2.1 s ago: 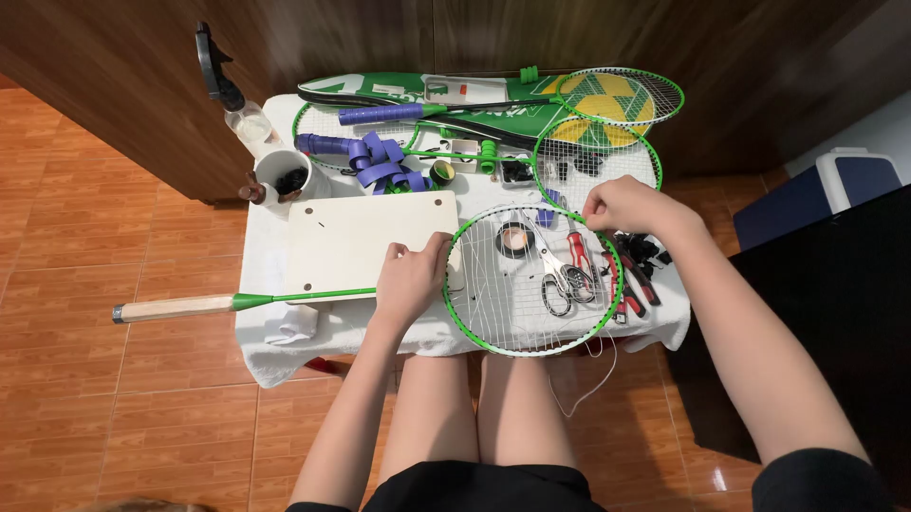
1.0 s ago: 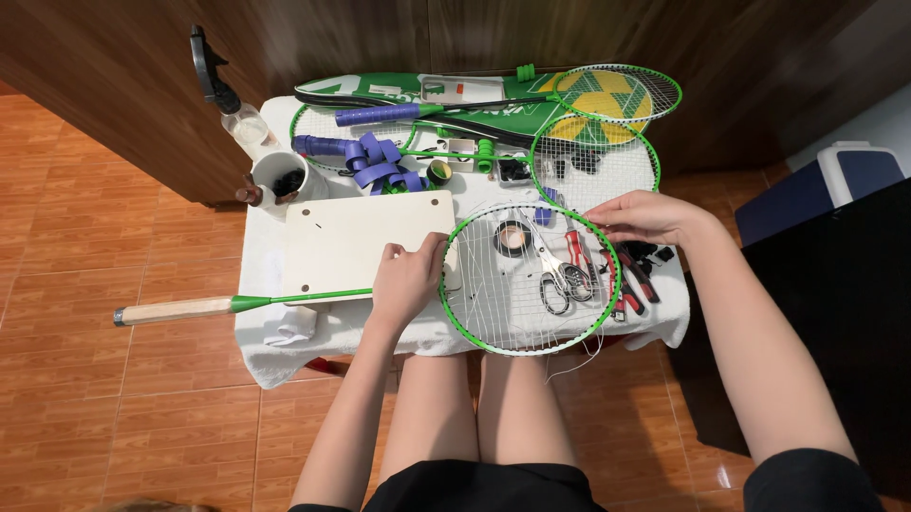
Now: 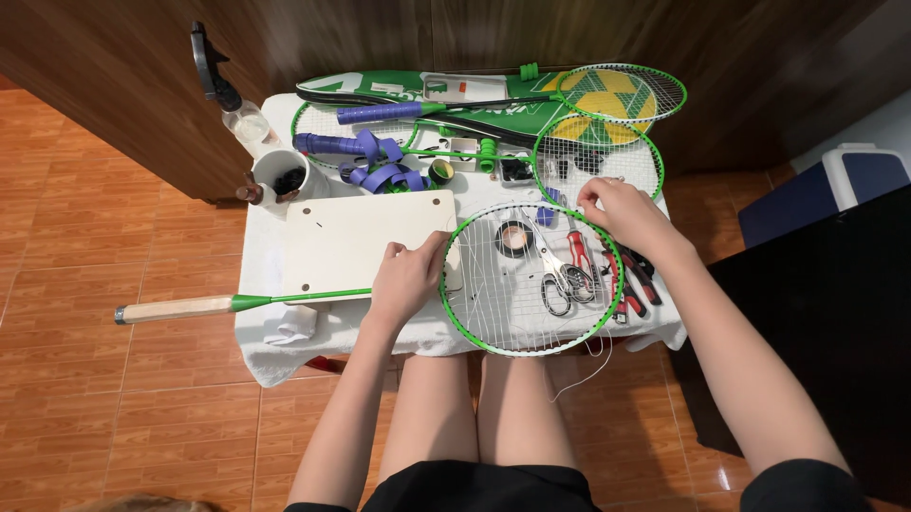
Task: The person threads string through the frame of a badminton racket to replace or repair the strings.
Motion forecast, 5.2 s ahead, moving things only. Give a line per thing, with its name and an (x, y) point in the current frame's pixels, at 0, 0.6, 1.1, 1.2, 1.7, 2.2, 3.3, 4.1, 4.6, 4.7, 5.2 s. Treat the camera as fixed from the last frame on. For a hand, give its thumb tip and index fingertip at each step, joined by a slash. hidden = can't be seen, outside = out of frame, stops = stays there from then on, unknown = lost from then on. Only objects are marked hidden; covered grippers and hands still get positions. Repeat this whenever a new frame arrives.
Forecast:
white racket string: (581, 215) (581, 214) (589, 208) (582, 202) (601, 196) (613, 199) (615, 180) (476, 240) (479, 231) stops
left hand: (442, 250)/(445, 240) (442, 251)/(442, 214) (439, 254)/(447, 220) (438, 255)/(448, 221) (439, 256)/(450, 221) (440, 250)/(450, 218) (436, 252)/(447, 218) (457, 223)/(456, 222) (459, 222)/(461, 228) (460, 221)/(462, 227) (452, 216)/(461, 217)
right hand: (582, 208)/(586, 201) (580, 201)/(588, 195) (588, 199)/(598, 200) (582, 191)/(597, 187) (613, 178)/(628, 184) (635, 169)/(629, 184) (646, 130)/(641, 152) (579, 220)/(575, 179) (498, 229)/(502, 226) (495, 230)/(500, 228) (484, 230)/(492, 224)

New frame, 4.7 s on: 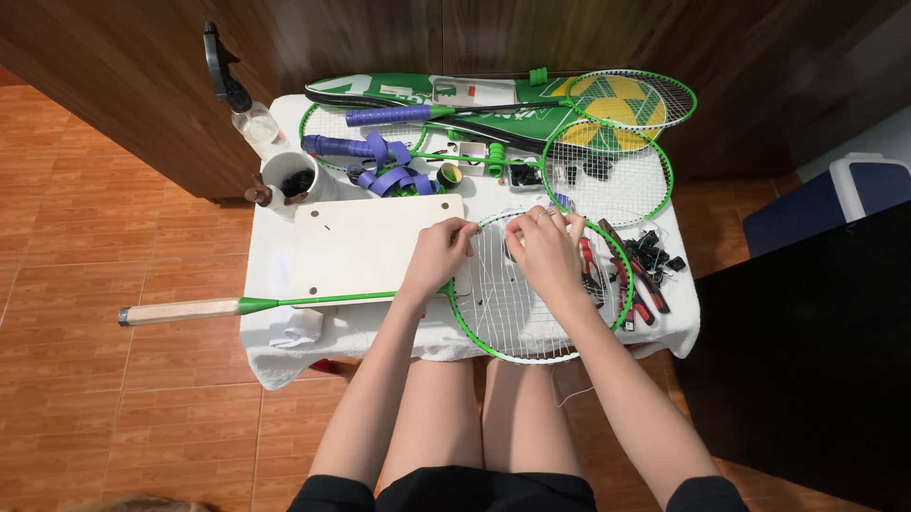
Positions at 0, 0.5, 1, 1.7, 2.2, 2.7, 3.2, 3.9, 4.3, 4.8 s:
white racket string: (491, 235) (486, 234) (484, 232) (485, 234) (486, 227) (493, 223) (483, 210) (489, 220) (483, 219) (488, 213)
left hand: (474, 226)/(475, 232) (466, 220)/(474, 221) (471, 227)/(476, 227) (474, 227)/(476, 229) (479, 217)/(478, 216) (486, 232)/(477, 220) (464, 219)/(451, 203) (468, 249)/(464, 244) stops
right hand: (509, 235)/(514, 234) (499, 235)/(506, 229) (493, 233)/(503, 232) (494, 230)/(500, 233) (493, 232)/(499, 230) (491, 232)/(500, 231) (493, 207)/(491, 206) (494, 213)/(496, 209) (487, 214)/(486, 208) (491, 207)/(491, 204)

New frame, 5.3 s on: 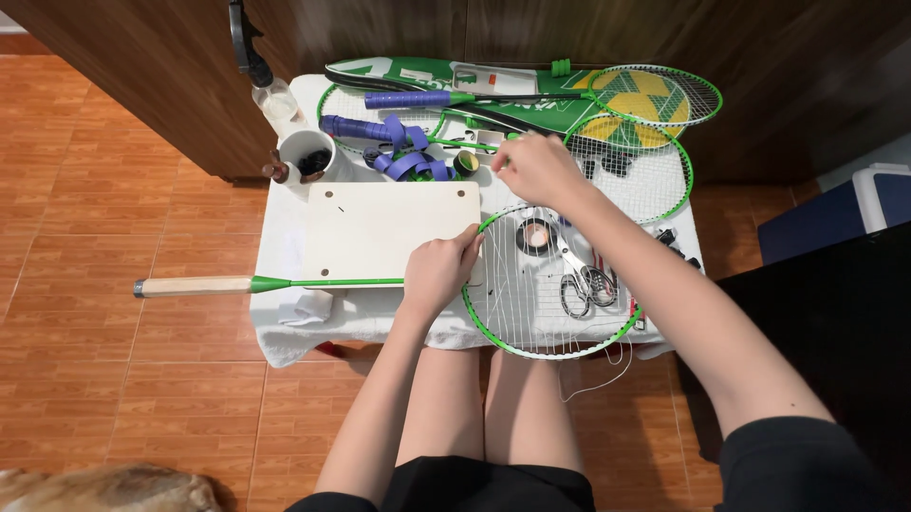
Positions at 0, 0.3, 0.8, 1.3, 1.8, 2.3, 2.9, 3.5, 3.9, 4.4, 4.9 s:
white racket string: (497, 191) (491, 203) (532, 169) (485, 209) (541, 167) (491, 206) (581, 147) (491, 228) (478, 227) (488, 222) (490, 265)
left hand: (481, 238)/(475, 238) (479, 239)/(476, 232) (477, 240)/(474, 235) (478, 239)/(475, 234) (477, 241)/(475, 234) (478, 238)/(475, 233) (475, 239)/(474, 230) (477, 223)/(474, 225) (472, 221)/(473, 225) (486, 214)/(466, 230) (394, 250)/(401, 270)
right hand: (501, 172)/(500, 171) (508, 196)/(499, 203) (562, 117)/(562, 120) (492, 197)/(491, 202) (582, 128)/(580, 128) (501, 204)/(505, 202) (731, 33)/(744, 9) (568, 293)/(560, 280) (555, 305)/(545, 295) (496, 364)/(499, 318) (518, 350)/(505, 328)

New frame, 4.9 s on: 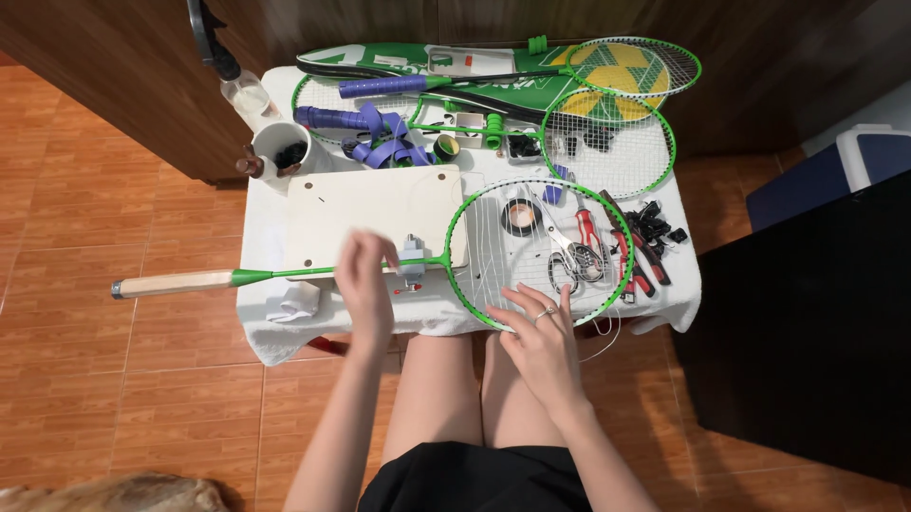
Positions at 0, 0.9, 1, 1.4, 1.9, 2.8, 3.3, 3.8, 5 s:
white racket string: (474, 249) (480, 324) (481, 324) (486, 331) (480, 337) (474, 346) (475, 215) (474, 205) (475, 202)
left hand: (375, 238)/(384, 257) (469, 321)/(481, 317) (471, 320)/(479, 318) (483, 355)/(484, 350) (459, 334)/(475, 339) (413, 402)/(418, 410) (464, 205)/(471, 199) (465, 204)/(462, 208) (470, 195)/(470, 204)
right hand: (506, 331)/(492, 311) (505, 335)/(488, 312) (506, 334)/(489, 312) (505, 336)/(492, 306) (501, 339)/(492, 305) (503, 340)/(493, 312) (518, 347)/(510, 334) stops

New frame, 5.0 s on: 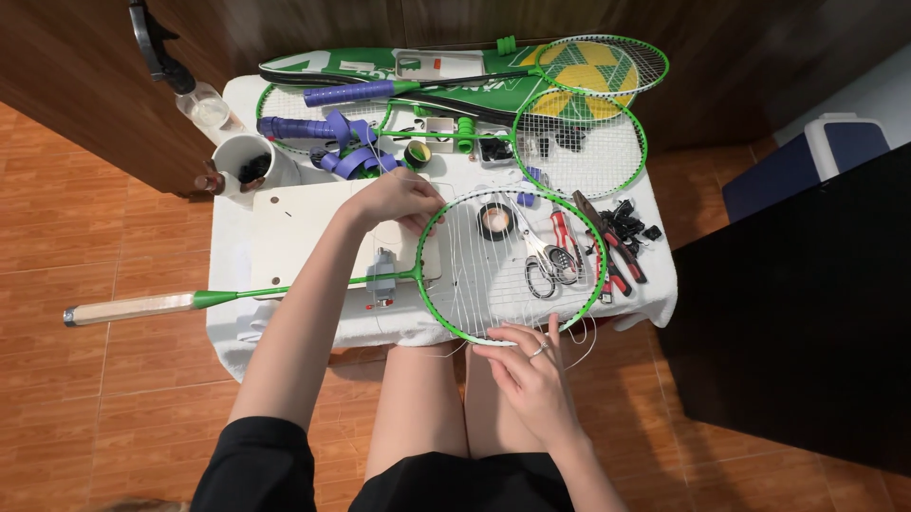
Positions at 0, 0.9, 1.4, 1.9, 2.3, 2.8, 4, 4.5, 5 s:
white racket string: (447, 208) (446, 206) (449, 201) (449, 201) (455, 194) (453, 204) (410, 189) (449, 298) (467, 347)
left hand: (440, 201)/(441, 210) (441, 199)/(437, 206) (435, 204)/(437, 194) (445, 197)/(448, 207) (433, 201)/(444, 192) (453, 204)/(443, 216) (394, 175)/(381, 114) (448, 377)/(455, 374) (463, 349)/(470, 347)
right hand: (492, 361)/(481, 349) (448, 368)/(452, 357) (494, 355)/(490, 336) (503, 352)/(492, 334) (511, 350)/(493, 338) (514, 353)/(495, 339) (506, 354)/(493, 339) (489, 391)/(491, 382) (509, 349)/(493, 356)

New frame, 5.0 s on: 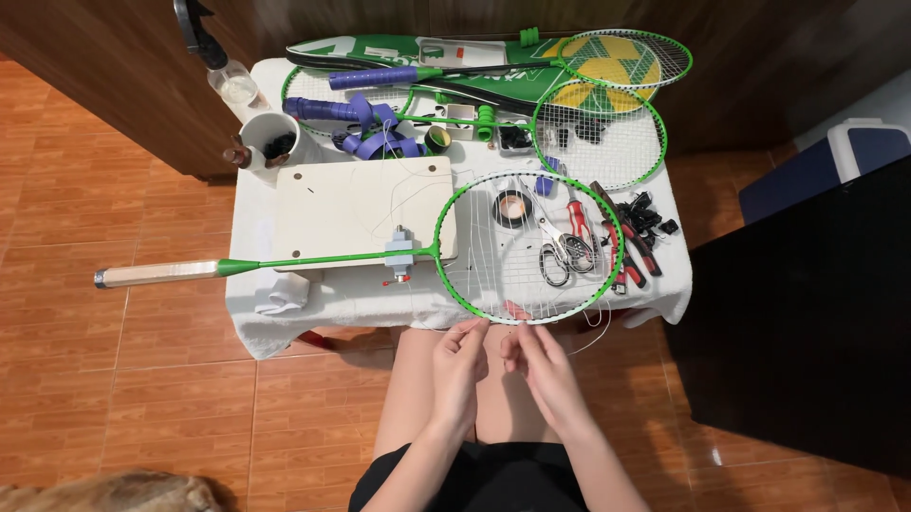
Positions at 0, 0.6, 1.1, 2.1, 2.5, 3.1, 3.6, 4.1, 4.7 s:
white racket string: (485, 323) (492, 323) (487, 327) (478, 319) (481, 318) (480, 316) (481, 307) (476, 305) (472, 324)
left hand: (481, 325)/(487, 324) (488, 319)/(485, 335) (500, 332)/(502, 342) (471, 300)/(470, 308) (474, 294)/(478, 299) (472, 295)/(481, 300) (469, 295)/(480, 288) (458, 301)/(459, 287) (448, 306)/(463, 298)
right hand: (526, 328)/(509, 335) (530, 319)/(504, 314) (529, 321)/(506, 313) (495, 324)/(492, 329) (493, 329)/(486, 326) (495, 326)/(489, 332) (498, 323)/(492, 335) (495, 326)/(489, 331) (495, 331)/(487, 337)

